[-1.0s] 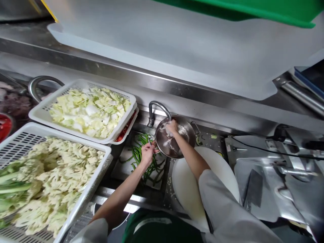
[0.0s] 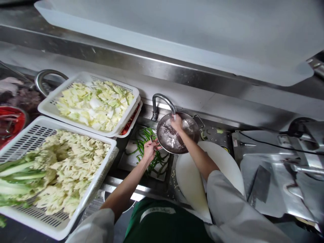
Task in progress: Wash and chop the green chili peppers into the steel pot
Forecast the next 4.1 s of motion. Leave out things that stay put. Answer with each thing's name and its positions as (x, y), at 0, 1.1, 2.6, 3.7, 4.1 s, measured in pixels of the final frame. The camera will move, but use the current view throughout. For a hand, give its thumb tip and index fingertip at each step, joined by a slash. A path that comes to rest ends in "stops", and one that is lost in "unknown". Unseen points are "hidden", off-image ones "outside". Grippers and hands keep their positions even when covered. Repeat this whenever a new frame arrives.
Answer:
steel pot with two handles: (178, 133) (168, 140) (153, 149) (158, 157) (199, 136)
left hand: (157, 143)/(155, 144) (150, 158)/(147, 156) (144, 167)/(138, 170) (140, 198)/(143, 198) unknown
right hand: (170, 120)/(169, 117) (177, 139)/(177, 140) (179, 122)/(179, 123) unknown

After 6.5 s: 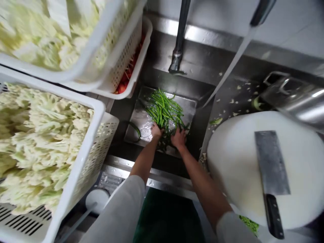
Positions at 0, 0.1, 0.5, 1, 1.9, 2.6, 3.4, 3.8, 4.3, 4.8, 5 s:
bunch of green chili peppers: (166, 115) (164, 114) (161, 121) (162, 121) (165, 127) (139, 115) (160, 125) (159, 126) (167, 131) stops
left hand: (161, 127)/(156, 126) (157, 128)/(152, 126) (163, 129)/(161, 129) (149, 124)/(143, 120) (169, 135)/(175, 128) (145, 116)/(144, 118) (165, 124)/(164, 129) (162, 119)/(164, 119) (165, 126)/(166, 122) (171, 128)/(168, 130) (169, 126)/(167, 127)
right hand: (173, 137)/(176, 130) (175, 133)/(183, 128) (163, 125)/(163, 125) (178, 130)/(181, 131) (168, 127)/(165, 128) (166, 147)/(165, 145) (161, 130)/(161, 133) (163, 136)/(163, 136) (171, 127)/(171, 129) unknown

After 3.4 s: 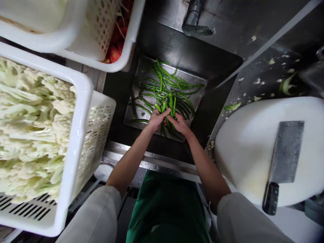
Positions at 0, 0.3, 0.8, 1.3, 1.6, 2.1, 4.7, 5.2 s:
bunch of green chili peppers: (166, 109) (165, 110) (173, 116) (171, 113) (169, 113) (177, 121) (158, 98) (173, 103)
left hand: (172, 108)/(170, 113) (169, 103)/(171, 102) (171, 111)/(172, 106) (176, 112)/(172, 114) (175, 110)/(172, 111) (177, 124)/(178, 121) (160, 95)/(156, 93) (183, 107)/(175, 99)
right hand: (167, 115)/(167, 117) (169, 122)/(169, 122) (179, 112)/(178, 113) unknown

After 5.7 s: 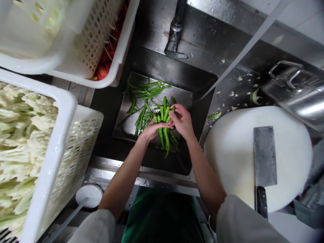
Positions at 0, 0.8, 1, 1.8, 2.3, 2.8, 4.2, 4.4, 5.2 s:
cleaver with black handle: (264, 163) (264, 163) (264, 163) (264, 163) (264, 163) (264, 163) (312, 185) (314, 191) (312, 189)
bunch of green chili peppers: (164, 125) (159, 131) (157, 131) (151, 125) (153, 136) (155, 140) (252, 170) (272, 169) (267, 158)
single long green chili pepper: hidden hidden hidden hidden (160, 131) (186, 98) hidden hidden hidden
left hand: (170, 125)/(170, 122) (167, 130)/(164, 131) (165, 133)/(162, 126) (152, 119)/(158, 118) (157, 136)/(164, 132) (157, 146)/(166, 137) (257, 183)/(269, 167) (277, 186)/(300, 166) (283, 181)/(280, 157)
right hand: (169, 111)/(171, 109) (178, 105)/(175, 105) (164, 113)/(163, 112) (160, 137)/(160, 130) (163, 114)/(160, 114) (221, 72)/(218, 76) (310, 224)/(298, 208) (318, 226)/(304, 212) (313, 226)/(301, 211)

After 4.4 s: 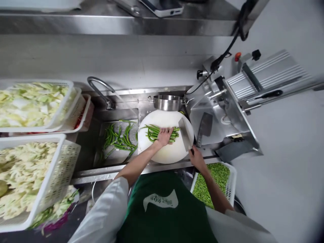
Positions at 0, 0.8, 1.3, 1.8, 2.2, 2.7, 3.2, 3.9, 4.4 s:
cleaver with black handle: (185, 135) (184, 135) (184, 130) (177, 132) (175, 130) (176, 129) (183, 130) (187, 137) (198, 132)
left hand: (171, 141)/(172, 127) (169, 137)/(167, 127) (175, 139)/(169, 125) (170, 133)/(167, 125) (171, 132)/(168, 127) (172, 132)/(169, 127) (172, 132)/(172, 130) (179, 131)/(180, 132) (181, 130)/(181, 129)
right hand: (189, 149)/(188, 148) (187, 150)/(188, 148) (188, 146)/(188, 145) (186, 148)/(185, 146) (184, 147)/(184, 146) (184, 143)/(184, 142) (190, 141)/(190, 141) (195, 151)/(195, 150) (204, 145)/(204, 146)

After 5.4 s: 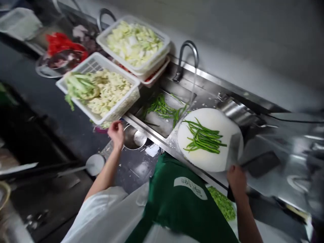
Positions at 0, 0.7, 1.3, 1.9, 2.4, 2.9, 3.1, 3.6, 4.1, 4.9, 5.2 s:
cleaver with black handle: (233, 154) (224, 148) (221, 143) (221, 142) (222, 139) (222, 144) (221, 137) (219, 134) (219, 135) (219, 141) (214, 133)
bunch of green chili peppers: (204, 138) (199, 137) (199, 137) (199, 138) (199, 137) (199, 138) (199, 138) (198, 137) (198, 137) (194, 137) (194, 136)
right hand: (233, 167)/(229, 168) (222, 167)/(221, 165) (220, 166)/(220, 160) (222, 163)/(220, 161) (224, 162)/(222, 159) (226, 168)/(224, 161) (224, 157)/(222, 154) (223, 157)/(221, 153) (222, 156)/(220, 155) (223, 159)/(221, 159) (216, 154)/(214, 151)

